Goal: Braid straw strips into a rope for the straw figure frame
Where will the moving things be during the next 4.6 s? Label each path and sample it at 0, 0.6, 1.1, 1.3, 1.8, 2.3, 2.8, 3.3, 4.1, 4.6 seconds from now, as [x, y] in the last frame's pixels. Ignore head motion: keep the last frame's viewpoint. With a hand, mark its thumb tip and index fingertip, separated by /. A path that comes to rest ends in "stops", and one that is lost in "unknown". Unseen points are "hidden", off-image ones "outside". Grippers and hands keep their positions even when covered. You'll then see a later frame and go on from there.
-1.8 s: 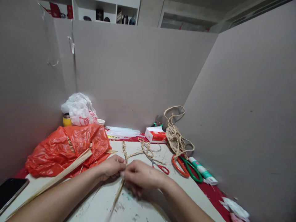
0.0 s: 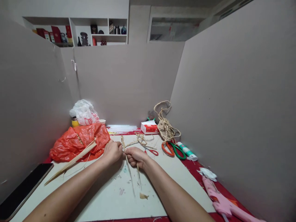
left hand: [122, 146]/[122, 150] [125, 152]/[122, 156] [127, 152]/[126, 158] [126, 153]/[125, 157] [126, 152]/[120, 156] [126, 152]/[123, 153] [126, 152]/[125, 156] [127, 152]/[123, 154] [128, 158]/[125, 163] [125, 149]/[125, 151]
right hand: [124, 153]/[126, 154] [127, 155]/[127, 158] [127, 154]/[128, 158] [127, 155]/[129, 158] [125, 158]/[124, 162] [127, 147]/[129, 153] [122, 150]/[127, 156] [124, 151]/[128, 154] stops

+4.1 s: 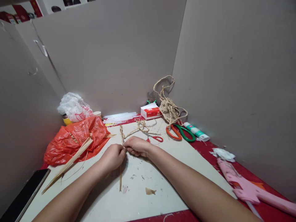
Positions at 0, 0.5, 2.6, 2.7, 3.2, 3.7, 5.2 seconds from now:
wide dried straw leaf: [69, 164] [69, 164] [87, 148] [89, 144] [114, 143] [132, 170] [131, 183]
left hand: [128, 152]/[125, 158] [123, 142]/[124, 144] [128, 149]/[128, 151] [127, 149]/[128, 152] [128, 145]/[128, 150] [129, 144]/[128, 148] [126, 146]/[127, 149]
right hand: [124, 147]/[128, 148] [124, 145]/[126, 148] [96, 120]/[96, 120] [100, 114]/[100, 115] [126, 119]/[124, 116] [118, 151]/[119, 147] [127, 152]/[129, 154]

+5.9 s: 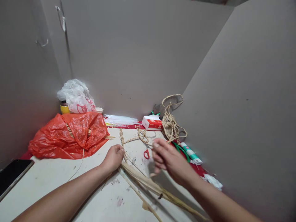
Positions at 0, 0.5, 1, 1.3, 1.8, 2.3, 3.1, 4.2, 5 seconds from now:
wide dried straw leaf: [157, 188] [116, 195] [120, 195] [131, 204] [107, 153] [72, 146] stops
thin straw strip: [136, 166] [138, 171] [129, 160] [129, 160] [136, 158] [147, 155] [131, 164] [148, 178] [121, 174]
right hand: [155, 142]/[157, 147] [159, 160]/[161, 165] [125, 179]/[130, 183] [127, 184]/[129, 187] [100, 137]/[107, 138] [121, 129]/[121, 130] [128, 152]/[132, 154] [128, 152]/[128, 156] [128, 141]/[126, 145]

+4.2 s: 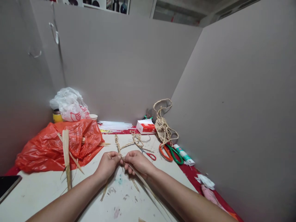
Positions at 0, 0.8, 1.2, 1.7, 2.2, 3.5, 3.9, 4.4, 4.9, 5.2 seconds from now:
thin straw strip: [144, 184] [117, 182] [110, 184] [96, 191] [104, 179] hidden hidden hidden hidden hidden
left hand: [122, 156]/[122, 161] [120, 151]/[118, 156] [120, 153]/[117, 151] [121, 155]/[116, 155] [117, 155]/[114, 155] [119, 158]/[119, 164] [121, 160]/[120, 162] [122, 158]/[120, 159] [123, 155]/[120, 159] [123, 156]/[120, 156]
right hand: [123, 159]/[124, 163] [123, 147]/[122, 151] [116, 152]/[118, 161] [117, 157]/[119, 163] [117, 159]/[117, 165] [118, 160]/[119, 165] [120, 160]/[122, 165] [120, 160]/[122, 165] [124, 158]/[127, 160] [124, 156]/[127, 158]

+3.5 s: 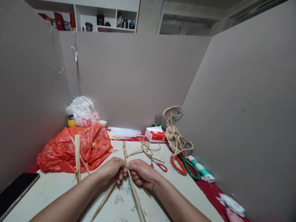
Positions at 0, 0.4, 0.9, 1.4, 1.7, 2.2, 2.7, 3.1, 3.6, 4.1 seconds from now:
left hand: [127, 165]/[127, 171] [129, 167]/[128, 169] [130, 165]/[128, 166] [131, 162]/[128, 166] [131, 163]/[128, 162] [131, 163]/[126, 165] [129, 160]/[128, 165] [132, 160]/[127, 163] [130, 169]/[127, 172] [129, 169]/[128, 171]
right hand: [126, 166]/[127, 172] [128, 167]/[129, 172] [128, 167]/[130, 172] [132, 165]/[135, 167] [132, 164]/[135, 166] [131, 163]/[135, 166] [129, 163]/[134, 168] [129, 165]/[134, 170] [131, 173]/[135, 180] [130, 179]/[128, 185]

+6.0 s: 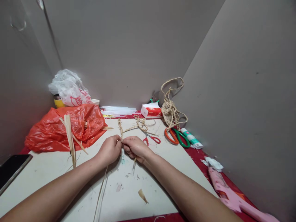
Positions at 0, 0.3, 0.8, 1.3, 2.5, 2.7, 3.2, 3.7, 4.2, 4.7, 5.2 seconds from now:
left hand: [121, 143]/[122, 147] [123, 149]/[125, 148] [122, 140]/[120, 147] [123, 143]/[123, 149] [124, 145]/[120, 147] [125, 143]/[119, 146] [125, 144]/[122, 148] [120, 146]/[118, 153] [126, 164]/[126, 166] [122, 139]/[122, 143] [122, 145]/[121, 152]
right hand: [122, 141]/[126, 146] [122, 144]/[126, 147] [122, 144]/[122, 146] [122, 146]/[123, 150] [125, 138]/[129, 147] [122, 136]/[124, 144] [122, 143]/[128, 148] [123, 146]/[124, 149] [122, 148]/[124, 150] [123, 145]/[124, 149] [124, 148]/[124, 153]

